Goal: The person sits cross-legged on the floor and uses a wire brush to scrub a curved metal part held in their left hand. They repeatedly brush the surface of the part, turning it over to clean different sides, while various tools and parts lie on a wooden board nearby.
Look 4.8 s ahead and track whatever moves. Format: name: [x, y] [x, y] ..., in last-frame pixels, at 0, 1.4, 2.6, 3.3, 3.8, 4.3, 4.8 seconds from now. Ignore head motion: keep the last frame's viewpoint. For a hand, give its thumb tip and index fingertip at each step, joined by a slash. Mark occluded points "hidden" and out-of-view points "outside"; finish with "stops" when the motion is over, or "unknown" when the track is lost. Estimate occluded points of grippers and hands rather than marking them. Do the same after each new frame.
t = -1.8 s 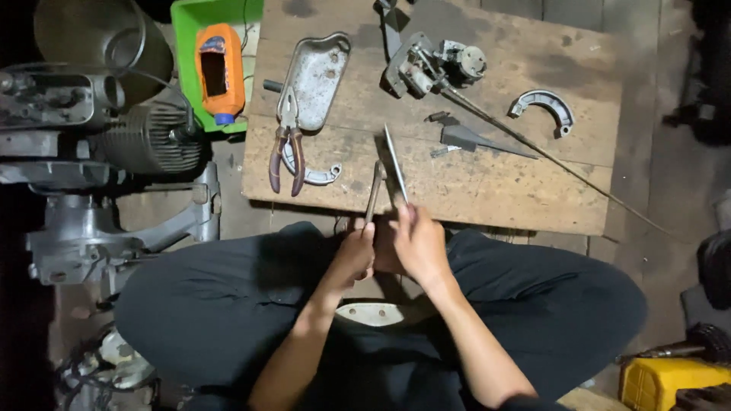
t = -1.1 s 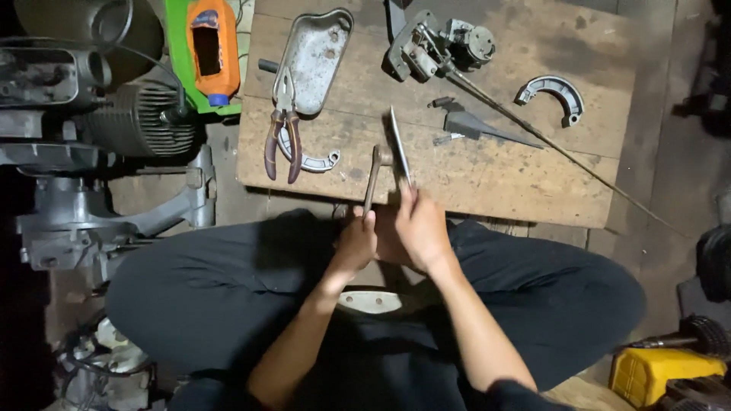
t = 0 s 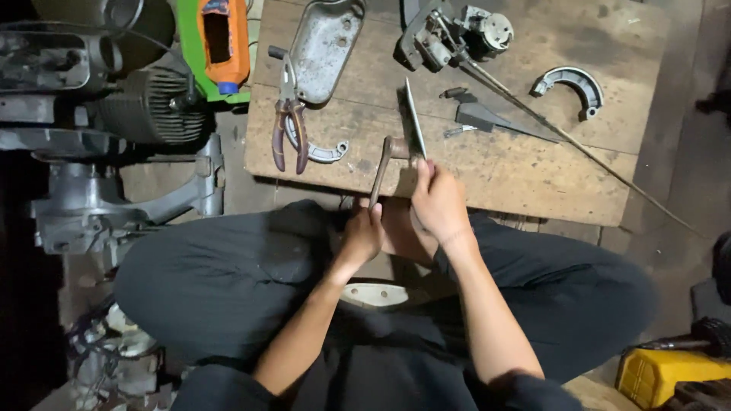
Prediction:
wire brush with red handle: [420, 139] [429, 131] [422, 174] [418, 129] [422, 134] [401, 144] [401, 144]
rusty curved metal lever: [378, 180] [378, 178] [378, 164] stops
left hand: [378, 207]/[376, 222] [376, 207]/[373, 212] [376, 198]/[376, 211] [376, 198]/[369, 199] [378, 190]/[373, 198] [374, 188]/[367, 193] [372, 195]/[374, 201]
right hand: [422, 168]/[421, 187] [429, 163]/[425, 179] [425, 200]/[423, 204] [421, 163]/[414, 178] [423, 167]/[433, 168] [367, 65]/[395, 22] [423, 143]/[439, 125]

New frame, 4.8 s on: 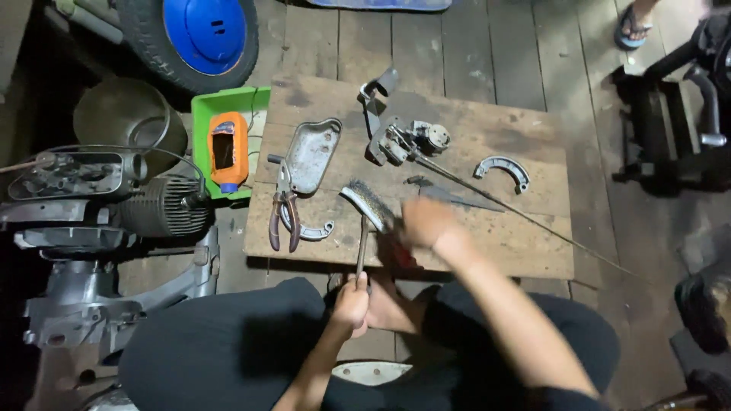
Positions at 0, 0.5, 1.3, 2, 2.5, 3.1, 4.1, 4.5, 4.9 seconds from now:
wire brush with red handle: [379, 225] [398, 222] [386, 223] [387, 260] [398, 268] [396, 250] [391, 235] [397, 271] [398, 276]
rusty curved metal lever: [362, 250] [364, 243] [360, 246] [361, 261] [358, 259] [362, 260] [358, 262] stops
left hand: [360, 277]/[363, 284] [363, 271]/[368, 282] [361, 273]/[365, 281] [361, 282]/[369, 305] [362, 280]/[367, 298] [366, 286]/[357, 286] [359, 287]/[356, 302] stops
right hand: [399, 225]/[410, 211] [404, 253]/[406, 252] [392, 251]/[389, 260] [393, 282]/[390, 282] [409, 283]/[402, 292] [408, 271]/[398, 292] [399, 260]/[386, 276] [405, 292]/[393, 309] [407, 298]/[395, 317]

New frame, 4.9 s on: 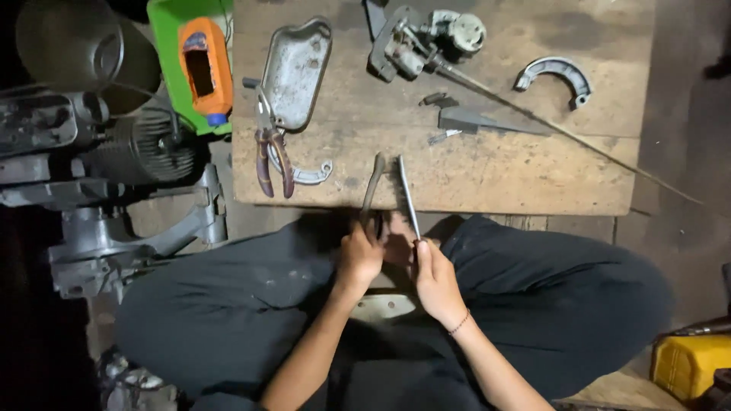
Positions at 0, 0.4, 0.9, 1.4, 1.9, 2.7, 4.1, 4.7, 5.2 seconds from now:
wire brush with red handle: [412, 215] [408, 137] [413, 188] [411, 171] [455, 184] [412, 194] [398, 150] [406, 202] [411, 221]
left hand: [371, 223]/[367, 236] [366, 222]/[362, 235] [372, 229]/[365, 240] [374, 243]/[364, 237] [367, 220]/[361, 236] [365, 232]/[363, 225] [366, 211]/[367, 233] stops
right hand: [423, 239]/[409, 257] [421, 162]/[404, 180] [424, 214]/[410, 231] [417, 197]/[404, 211] [472, 202]/[462, 238] [420, 221]/[412, 241] [406, 184]/[390, 205] [415, 223]/[398, 242] [421, 241]/[406, 256]

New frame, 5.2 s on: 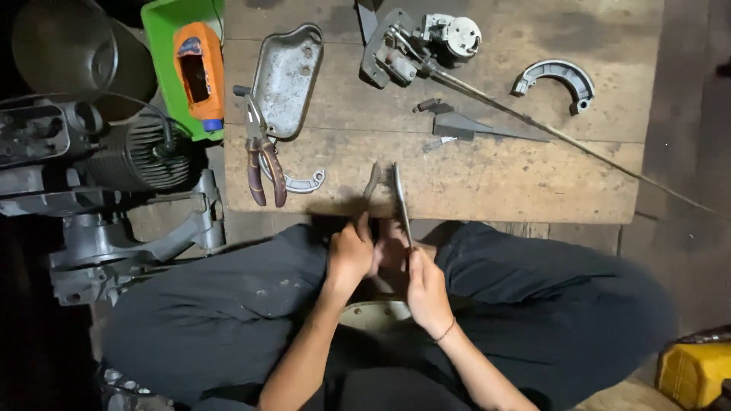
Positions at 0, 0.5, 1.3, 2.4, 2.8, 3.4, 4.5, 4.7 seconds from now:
wire brush with red handle: [407, 224] [412, 218] [397, 180] [457, 217] [412, 215] [408, 211] [444, 212] [449, 204]
left hand: [363, 215]/[362, 233] [364, 213]/[359, 232] [365, 218]/[359, 237] [363, 212]/[363, 239] [368, 214]/[369, 233] [377, 230]/[368, 224] [365, 214]/[370, 238] [363, 214]/[370, 240]
right hand: [416, 246]/[401, 260] [420, 239]/[405, 253] [407, 211]/[390, 231] [468, 243]/[444, 259] [424, 242]/[405, 259] [420, 238]/[404, 262] [453, 244]/[432, 264] [461, 233]/[438, 251]

